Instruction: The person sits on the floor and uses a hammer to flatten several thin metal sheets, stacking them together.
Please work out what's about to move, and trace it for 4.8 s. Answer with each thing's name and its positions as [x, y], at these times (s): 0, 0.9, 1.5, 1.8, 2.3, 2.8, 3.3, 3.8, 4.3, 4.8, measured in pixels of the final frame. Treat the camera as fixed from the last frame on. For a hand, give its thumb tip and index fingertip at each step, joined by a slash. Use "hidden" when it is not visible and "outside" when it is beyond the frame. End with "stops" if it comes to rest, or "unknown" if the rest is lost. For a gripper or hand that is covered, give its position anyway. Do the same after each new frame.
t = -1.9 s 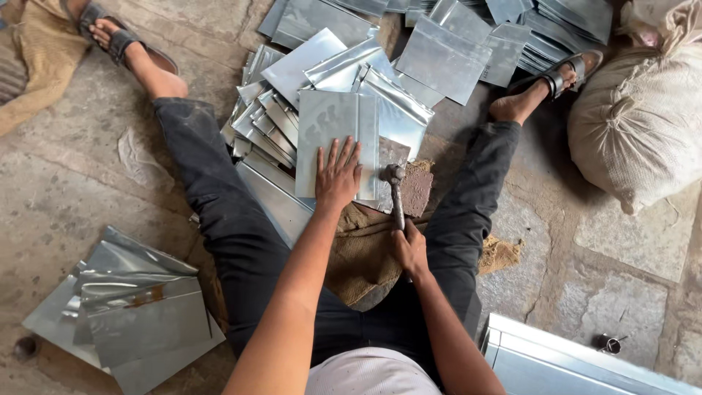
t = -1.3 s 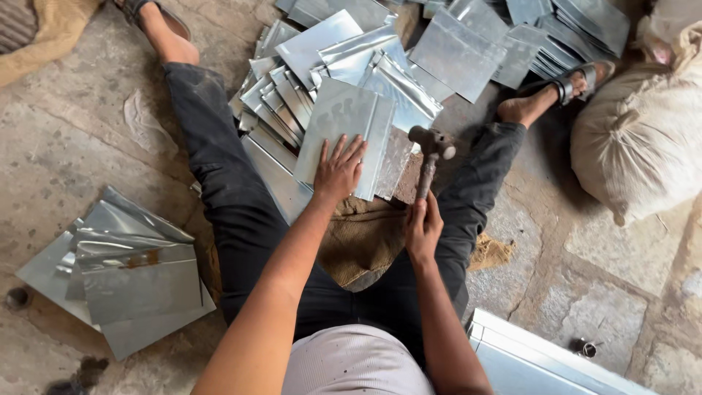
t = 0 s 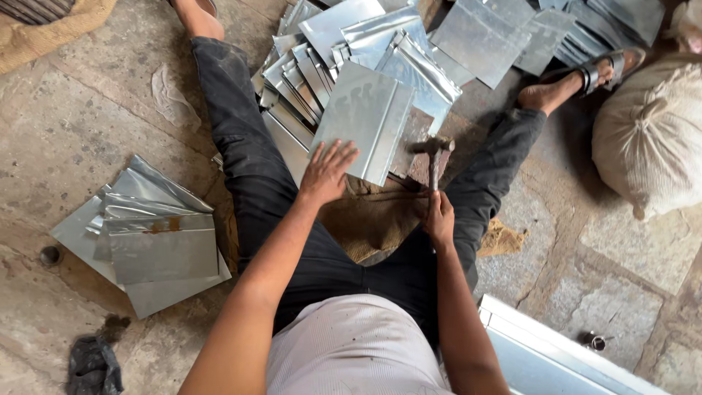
ball-peen hammer: [434, 173] [435, 180] [431, 181] [430, 180] [442, 173] [427, 163] [544, 208] [609, 184] [499, 129] [434, 150]
thin rectangular metal sheet with a creased edge: [362, 123] [335, 93] [348, 140] [353, 142] stops
left hand: [342, 177]/[356, 149] [299, 67]/[289, 61] [306, 132]/[296, 126] [333, 117]/[317, 88] [378, 127]/[374, 102] [379, 126]/[379, 101] [377, 129]/[379, 102] [379, 128]/[380, 101] [378, 130]/[375, 103] [372, 125]/[375, 101]
right hand: [437, 194]/[424, 196] [441, 194]/[422, 199] [438, 195]/[418, 201] [437, 194]/[419, 204] [428, 189]/[431, 191] [424, 181]/[420, 192] [482, 183]/[470, 171] [559, 200]/[529, 179] [471, 168]/[461, 179] [434, 180]/[429, 193]

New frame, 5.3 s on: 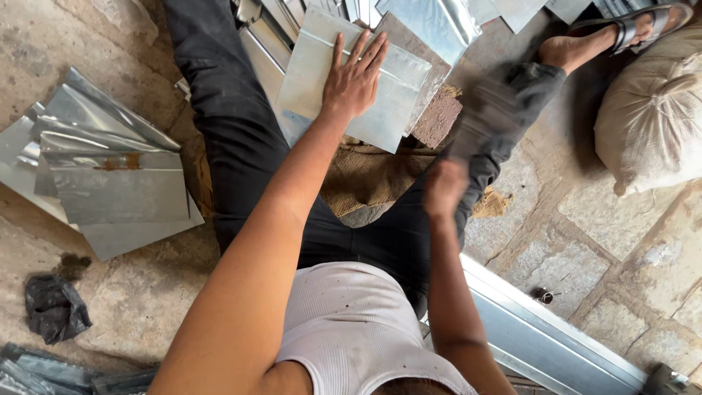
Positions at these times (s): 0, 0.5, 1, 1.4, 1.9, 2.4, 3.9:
ball-peen hammer: [472, 134] [575, 194] [629, 188] [440, 120] [417, 124] [430, 129] [442, 144]
left hand: [377, 72]/[385, 42] [374, 76]/[382, 45] [376, 72]/[385, 42] [378, 76]/[385, 44] [376, 79]/[385, 45] [375, 83]/[383, 49] [375, 64]/[355, 29]
right hand: [449, 165]/[438, 164] [498, 192]/[477, 172] [562, 209]/[531, 181] [443, 150]/[429, 166] [427, 153]/[420, 162] [434, 155]/[428, 164] [439, 170]/[425, 184]

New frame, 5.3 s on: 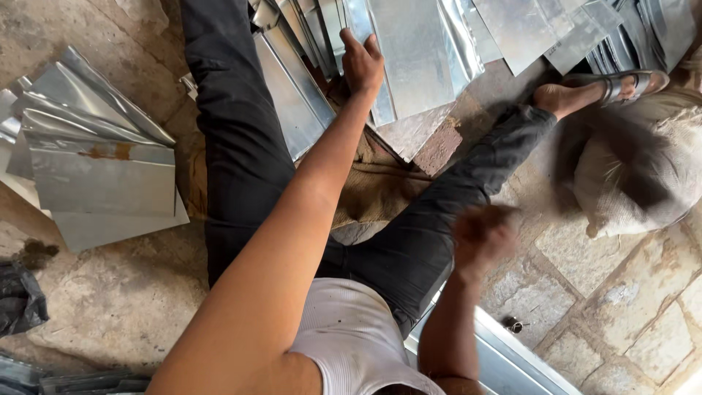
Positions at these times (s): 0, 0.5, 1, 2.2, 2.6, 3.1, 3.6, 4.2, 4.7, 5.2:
ball-peen hammer: [570, 192] [417, 153] [457, 179] [557, 259] [548, 151] [433, 145] [424, 147] [413, 152] [415, 155] [409, 173]
thin rectangular metal sheet with a creased edge: [404, 53] [403, 59] [399, 63] [399, 69] [404, 69] [405, 70] [403, 66] [405, 66] [407, 65] [391, 56]
right hand: [496, 229]/[480, 214] [414, 191]/[406, 198] [433, 210]/[416, 212] [473, 221]/[463, 194] [477, 192]/[464, 190] [429, 179]/[418, 191] [427, 184]/[418, 189] [425, 183]/[420, 187] [420, 188]/[415, 199] [408, 205]/[400, 214]

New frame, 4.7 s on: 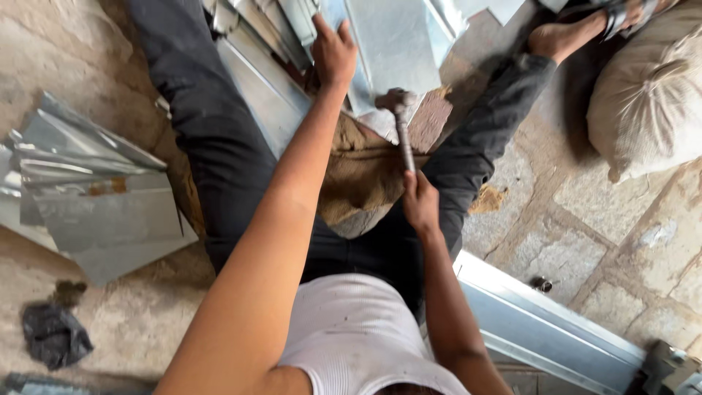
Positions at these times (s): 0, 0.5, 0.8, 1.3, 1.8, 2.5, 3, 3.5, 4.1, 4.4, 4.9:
ball-peen hammer: [404, 139] [405, 157] [423, 161] [431, 163] [430, 167] [645, 342] [528, 119] [474, 114] [494, 107] [433, 125] [461, 100]
thin rectangular metal sheet with a creased edge: [384, 46] [367, 40] [329, 30] [348, 82] [359, 72] [355, 70] [354, 75] [358, 73] [354, 58] [353, 70] [354, 56]
left hand: [345, 26]/[325, 20] [333, 34]/[314, 31] [312, 33]/[287, 15] [354, 121]/[388, 109] [391, 114]/[397, 81] [385, 95]/[380, 59] [388, 94]/[385, 59] [388, 94]/[385, 60] [386, 95]/[386, 62] [386, 94]/[384, 60] [383, 89]/[384, 55]
right hand: [414, 173]/[412, 184] [408, 190]/[403, 201] [423, 190]/[408, 203] [432, 185]/[412, 198] [421, 189]/[410, 200] [585, 295]/[614, 272] [490, 191]/[474, 188] [458, 164]/[443, 174] [471, 160]/[453, 173] [437, 159]/[428, 170] [447, 155]/[432, 166]

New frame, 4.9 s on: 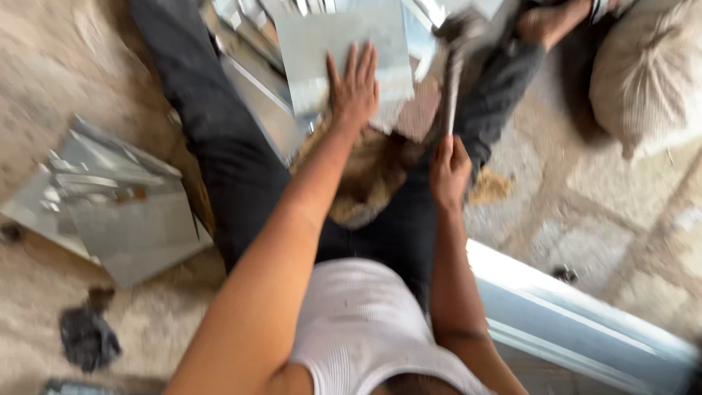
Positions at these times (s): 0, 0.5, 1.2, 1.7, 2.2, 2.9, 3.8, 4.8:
ball-peen hammer: [453, 86] [432, 111] [436, 121] [438, 138] [435, 135] [643, 262] [405, 133] [450, 138]
thin rectangular metal sheet with a creased edge: [346, 60] [351, 65] [353, 69] [348, 68] [376, 59] [385, 57] stops
left hand: [378, 88]/[375, 55] [383, 86]/[379, 52] [372, 86]/[362, 49] [294, 70]/[279, 65] [345, 45]/[325, 13] [356, 51]/[335, 26] [351, 51]/[327, 26] [351, 51]/[328, 30]
right hand: [446, 141]/[435, 155] [430, 152]/[425, 160] [438, 155]/[428, 167] [440, 168]/[424, 180] [434, 169]/[421, 181] [548, 221]/[534, 193] [423, 166]/[422, 173] [418, 180]/[417, 182]

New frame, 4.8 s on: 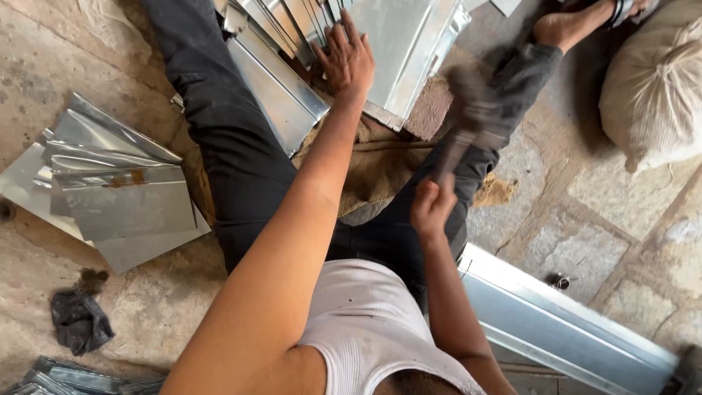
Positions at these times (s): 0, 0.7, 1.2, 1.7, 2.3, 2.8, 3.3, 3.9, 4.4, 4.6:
ball-peen hammer: [461, 140] [423, 145] [460, 122] [474, 111] [445, 105] [442, 126] [444, 133] [445, 135] [465, 126] [515, 118]
thin rectangular metal sheet with a creased edge: [397, 46] [398, 50] [406, 56] [398, 68] [387, 70] [384, 79] [350, 99] [411, 66] [367, 115] [368, 112]
left hand: [363, 40]/[341, 15] [358, 41]/[336, 16] [365, 56]/[357, 23] [352, 78]/[361, 39] [347, 86]/[353, 52] [346, 89]/[340, 60] [317, 114]/[309, 103] [359, 117]/[374, 110] [336, 145]/[363, 128] [335, 144]/[363, 129]
right hand: [426, 181]/[423, 182] [418, 189]/[415, 202] [447, 181]/[438, 188] [456, 169]/[445, 181] [437, 151]/[430, 164] [434, 162]/[424, 175] [419, 161]/[424, 169] [425, 162]/[426, 174] [451, 165]/[437, 176] [471, 168]/[456, 168]

